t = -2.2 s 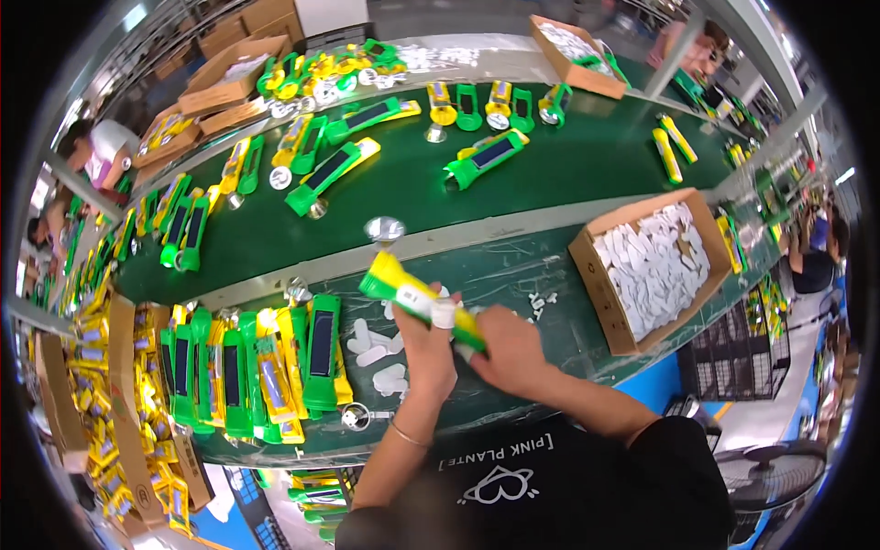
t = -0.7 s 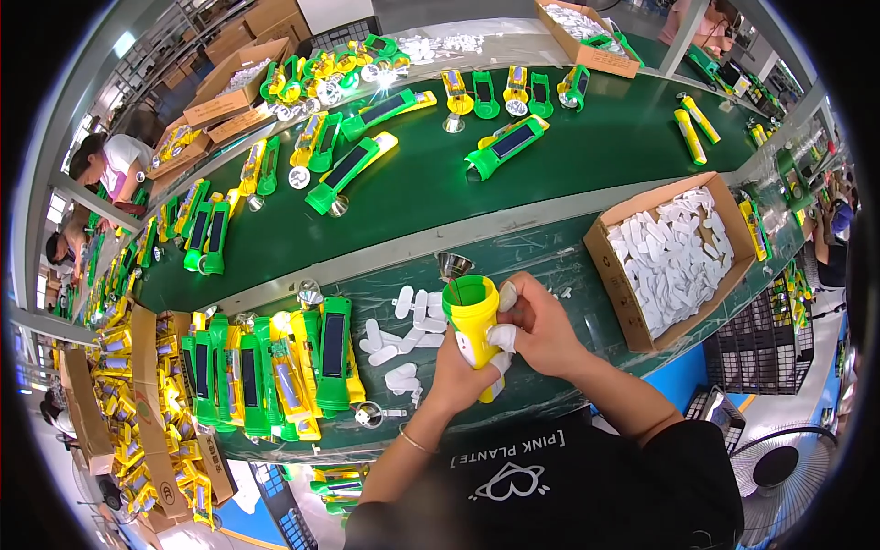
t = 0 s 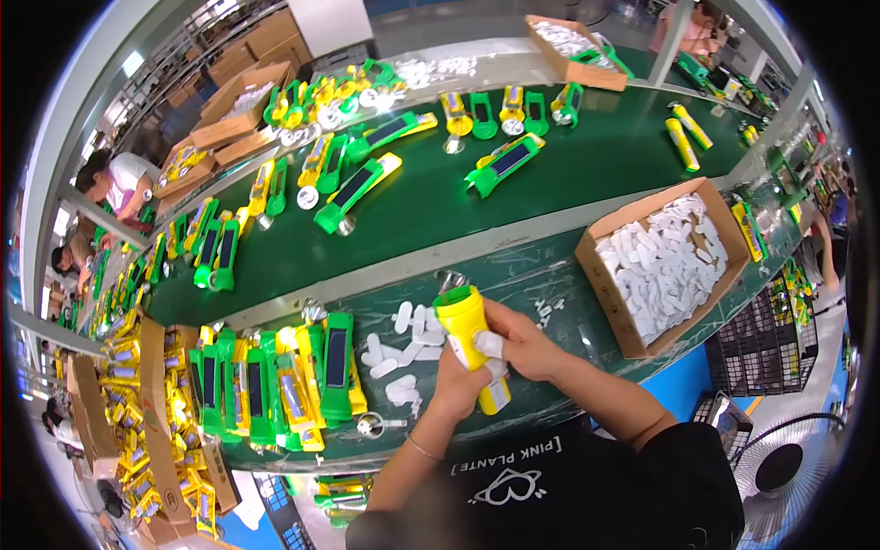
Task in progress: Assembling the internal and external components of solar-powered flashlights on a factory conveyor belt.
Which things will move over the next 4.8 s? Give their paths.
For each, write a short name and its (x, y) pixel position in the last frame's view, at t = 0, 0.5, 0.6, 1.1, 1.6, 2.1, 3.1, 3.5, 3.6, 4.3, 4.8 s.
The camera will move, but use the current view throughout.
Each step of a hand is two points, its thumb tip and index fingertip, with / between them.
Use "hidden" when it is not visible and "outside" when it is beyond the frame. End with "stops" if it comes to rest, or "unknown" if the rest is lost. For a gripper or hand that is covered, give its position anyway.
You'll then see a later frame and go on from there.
green and yellow solar flashlight: (472, 346) (585, 119) (612, 110) (628, 152) (620, 148) stops
green and yellow solar flashlight: (505, 164) (505, 164) (505, 164) (509, 167) (521, 160) (527, 159) outside outside outside outside hidden
green and yellow solar flashlight: (568, 103) (568, 103) (568, 103) (568, 103) (566, 105) (583, 108) (263, 504) (314, 532) (325, 534) (343, 541) hidden
left hand: (498, 363)/(486, 331) (511, 237)/(488, 209) (504, 226)/(483, 194) (496, 194)/(489, 164) (514, 181)/(504, 159) (514, 182)/(503, 163) outside outside outside outside/(359, 547) (223, 517)/(201, 521)
right hand: (476, 339)/(457, 303) (572, 108)/(563, 98) (599, 100)/(595, 95) (624, 142)/(632, 134) (558, 103)/(582, 104) (571, 115)/(579, 113) (295, 494)/(249, 482) (315, 528)/(315, 533) (329, 533)/(330, 535) (367, 545)/(360, 548) (269, 536)/(265, 527)

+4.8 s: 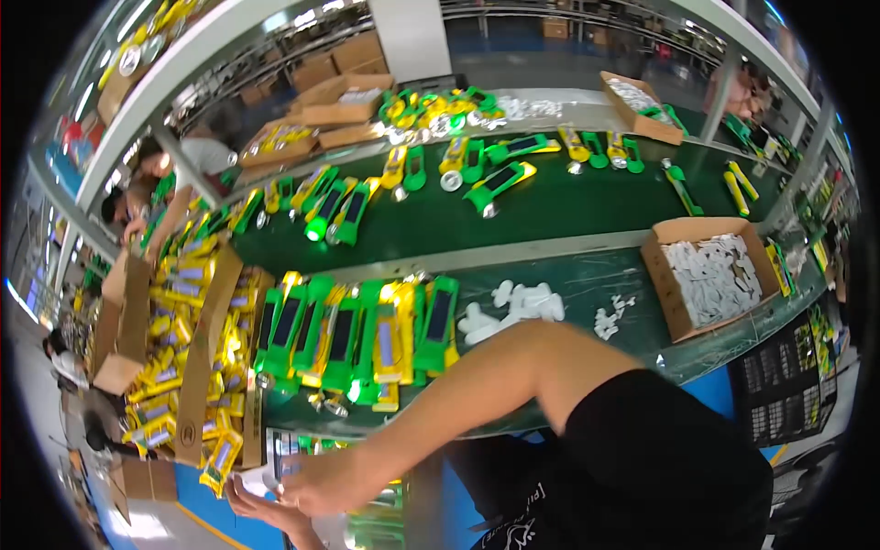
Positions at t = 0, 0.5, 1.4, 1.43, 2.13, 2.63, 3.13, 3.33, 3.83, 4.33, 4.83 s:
green and yellow solar flashlight: (584, 147) (584, 147) (574, 135) (572, 134) (570, 142) (536, 135) (222, 307) (241, 320) (236, 310) stops
green and yellow solar flashlight: (624, 151) (624, 151) (619, 151) (617, 150) (619, 154) (602, 139) (330, 275) (325, 350) (314, 354) (310, 344) (310, 344)
left hand: (266, 478)/(238, 476) (531, 191)/(542, 166) (584, 152)/(573, 133) (583, 151)/(571, 133) (580, 158)/(561, 142) (551, 152)/(525, 142) (233, 343)/(217, 317) (253, 355)/(238, 329) (241, 353)/(224, 320) (234, 356)/(219, 324) (395, 216)/(388, 190)
right hand: (327, 501)/(323, 492) (637, 171)/(641, 171) (614, 148)/(626, 148) (611, 149)/(626, 148) (615, 163)/(624, 152) (607, 149)/(608, 131) (361, 257)/(335, 252) (339, 333)/(304, 339) (335, 351)/(310, 346) (549, 152)/(539, 141) (535, 164)/(523, 149)

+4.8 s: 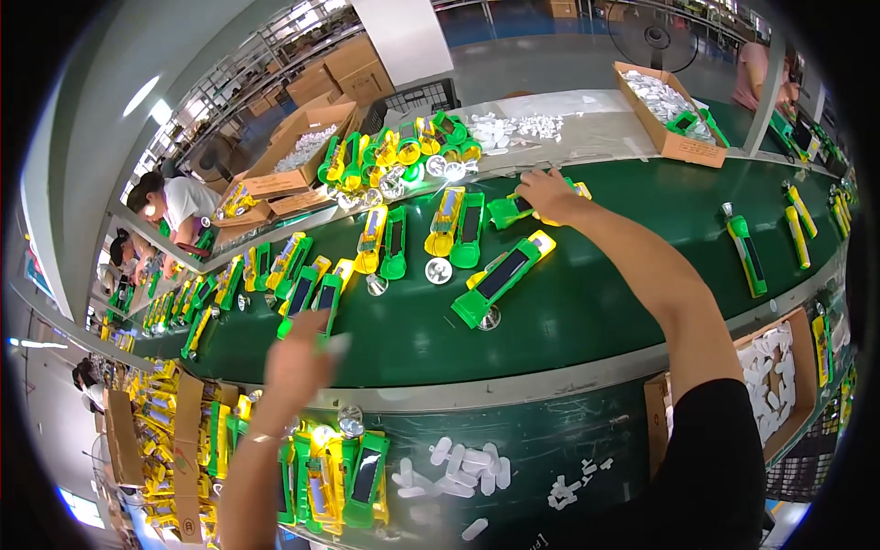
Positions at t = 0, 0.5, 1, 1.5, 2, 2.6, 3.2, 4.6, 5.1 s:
green and yellow solar flashlight: (502, 278) (523, 260) (461, 313) (219, 436) (213, 437) (213, 448) stops
green and yellow solar flashlight: (533, 201) (548, 196) (572, 214) (316, 360) (229, 463) (228, 456) (228, 448) stops
green and yellow solar flashlight: (457, 225) (457, 225) (457, 225) (457, 225) (457, 225) (457, 225) (501, 251) (497, 476) (488, 467)
left hand: (340, 349)/(327, 316) (522, 271)/(512, 245) (464, 326)/(461, 304) (240, 455)/(219, 439) (212, 450)/(215, 438) (245, 413)/(240, 393) (556, 329)/(561, 318) (464, 464)/(500, 447) (462, 465)/(495, 445)
right hand: (540, 212)/(524, 192) (563, 208)/(547, 188) (592, 225)/(578, 199) (357, 348)/(322, 340) (245, 441)/(227, 443) (414, 250)/(403, 248) (515, 247)/(498, 226) (524, 482)/(527, 440) (516, 491)/(520, 458)

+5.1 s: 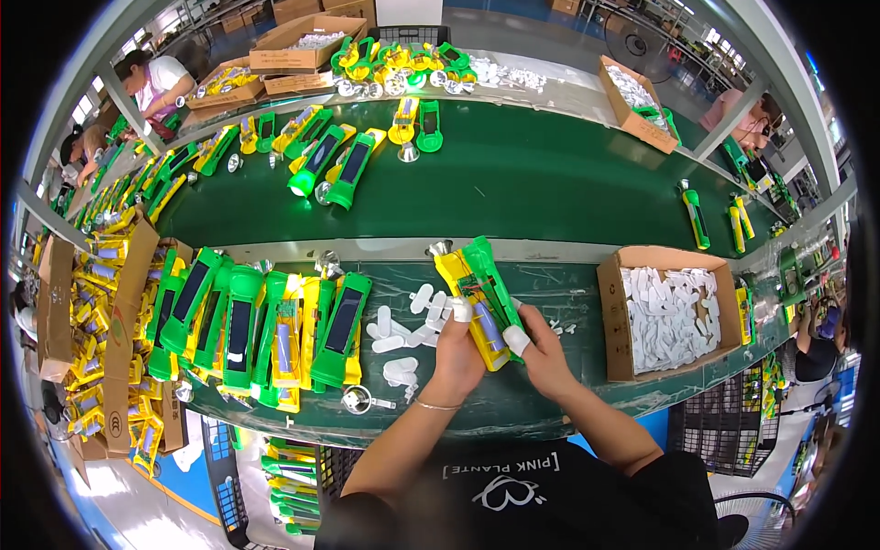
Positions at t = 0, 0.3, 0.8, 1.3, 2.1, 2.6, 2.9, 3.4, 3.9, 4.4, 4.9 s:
green and yellow solar flashlight: (484, 302) (449, 299) (368, 286) (464, 288) (455, 279) (458, 280) (462, 273) (471, 276) (476, 279) (468, 282) (444, 288)
white plastic switch slider: hidden hidden (437, 298) (461, 282) (460, 281) (440, 277) (442, 273) (452, 279) (459, 275) hidden hidden
left hand: (459, 300)/(485, 288) (427, 291)/(448, 282) (387, 307)/(371, 278) (478, 323)/(455, 280) (475, 320)/(442, 277) (475, 310)/(457, 275) (474, 294)/(462, 263) (481, 290)/(473, 268) (491, 301)/(484, 269) (469, 298)/(472, 270) (463, 299)/(460, 283)
right hand: (505, 335)/(506, 304) (488, 312)/(484, 295) (448, 292)/(439, 286) (465, 290)/(467, 267) (471, 275)/(473, 254) (494, 263)/(495, 236) (487, 292)/(486, 263) (497, 288)/(497, 259) (505, 295)/(507, 269) (486, 317)/(493, 280) (490, 334)/(494, 303)

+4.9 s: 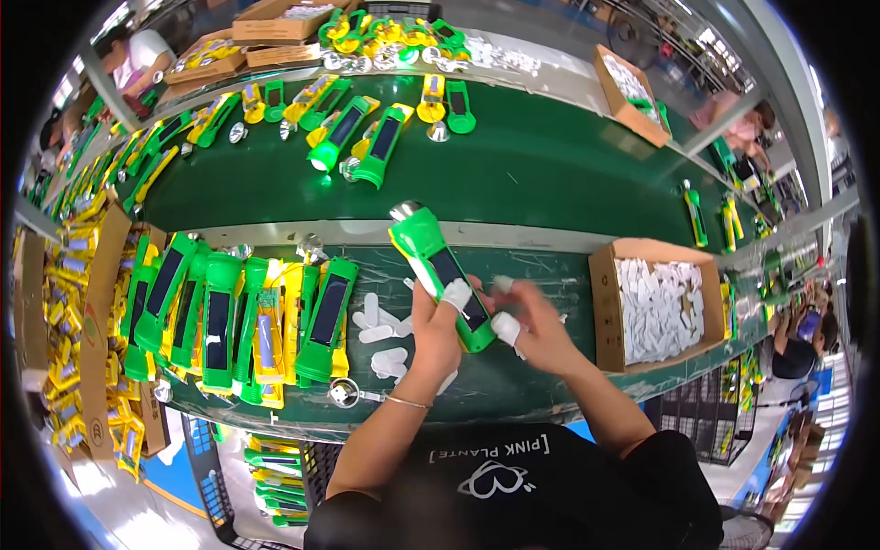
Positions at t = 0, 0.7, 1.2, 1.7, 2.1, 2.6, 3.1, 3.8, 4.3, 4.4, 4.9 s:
green and yellow solar flashlight: (444, 279) (469, 308) (473, 316) (490, 324) (493, 331) (494, 324) (578, 168) (607, 185) stops
green and yellow solar flashlight: (445, 102) (445, 102) (445, 102) (445, 102) (445, 102) (445, 102) (445, 102) (475, 111) (541, 114) (551, 120) (481, 254)
small white plastic button: hidden (531, 314) (490, 311) (499, 320) (504, 327) hidden hidden hidden hidden hidden hidden
left hand: (463, 291)/(459, 273) (481, 330)/(477, 308) (491, 338)/(480, 302) (505, 355)/(497, 317) (509, 359)/(497, 319) (507, 354)/(498, 315) (498, 223)/(484, 199) (453, 110)/(462, 108) (503, 144)/(518, 119) (521, 142)/(527, 115) (455, 227)/(489, 230)
right hand: (490, 327)/(494, 295) (548, 313)/(535, 308) (494, 325)/(497, 310) (513, 320)/(513, 313) (519, 325)/(520, 320) (494, 323)/(490, 280) (568, 156)/(566, 150) (492, 125)/(480, 117) (566, 128)/(559, 100) (568, 127)/(557, 95) (493, 250)/(495, 210)

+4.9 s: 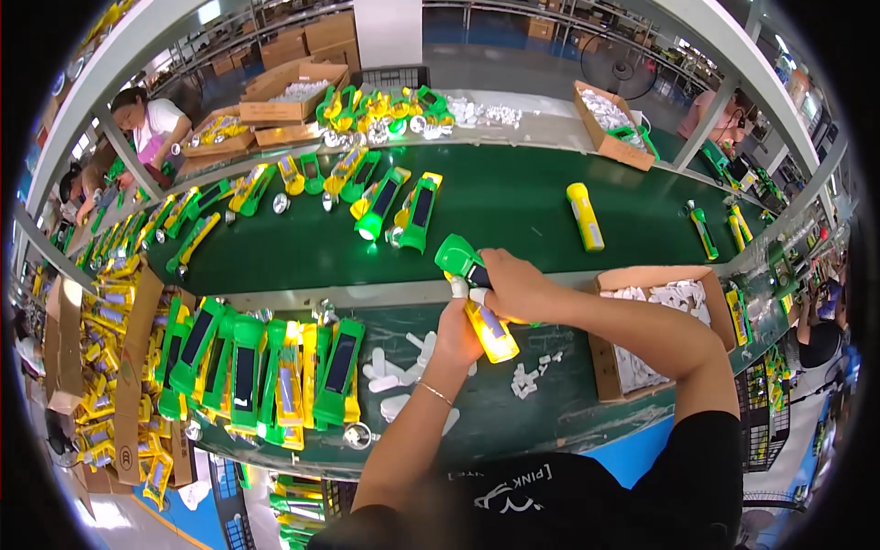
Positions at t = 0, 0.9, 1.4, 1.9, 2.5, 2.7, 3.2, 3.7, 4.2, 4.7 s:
green and yellow solar flashlight: (478, 300) (473, 346) (470, 350) (484, 353) (463, 358) (414, 348) (401, 349) (404, 338) (398, 349) (400, 358)
white plastic switch slider: hidden hidden hidden hidden hidden hidden (447, 320) (425, 340) (413, 335) (413, 342)
left hand: (455, 279)/(485, 278) (473, 360)/(478, 339) (469, 346)/(472, 328) (482, 340)/(489, 337) (474, 355)/(476, 345) (423, 348)/(421, 335) (433, 374)/(413, 338) (455, 365)/(423, 327) (450, 359)/(434, 321) (443, 353)/(437, 329)
right hand: (489, 295)/(489, 260) (501, 347)/(508, 307) (496, 351)/(490, 307) (505, 336)/(508, 324) (490, 350)/(491, 345) (480, 332)/(476, 325) (449, 329)/(450, 317) (437, 347)/(436, 333) (457, 350)/(449, 326) (450, 352)/(451, 330)

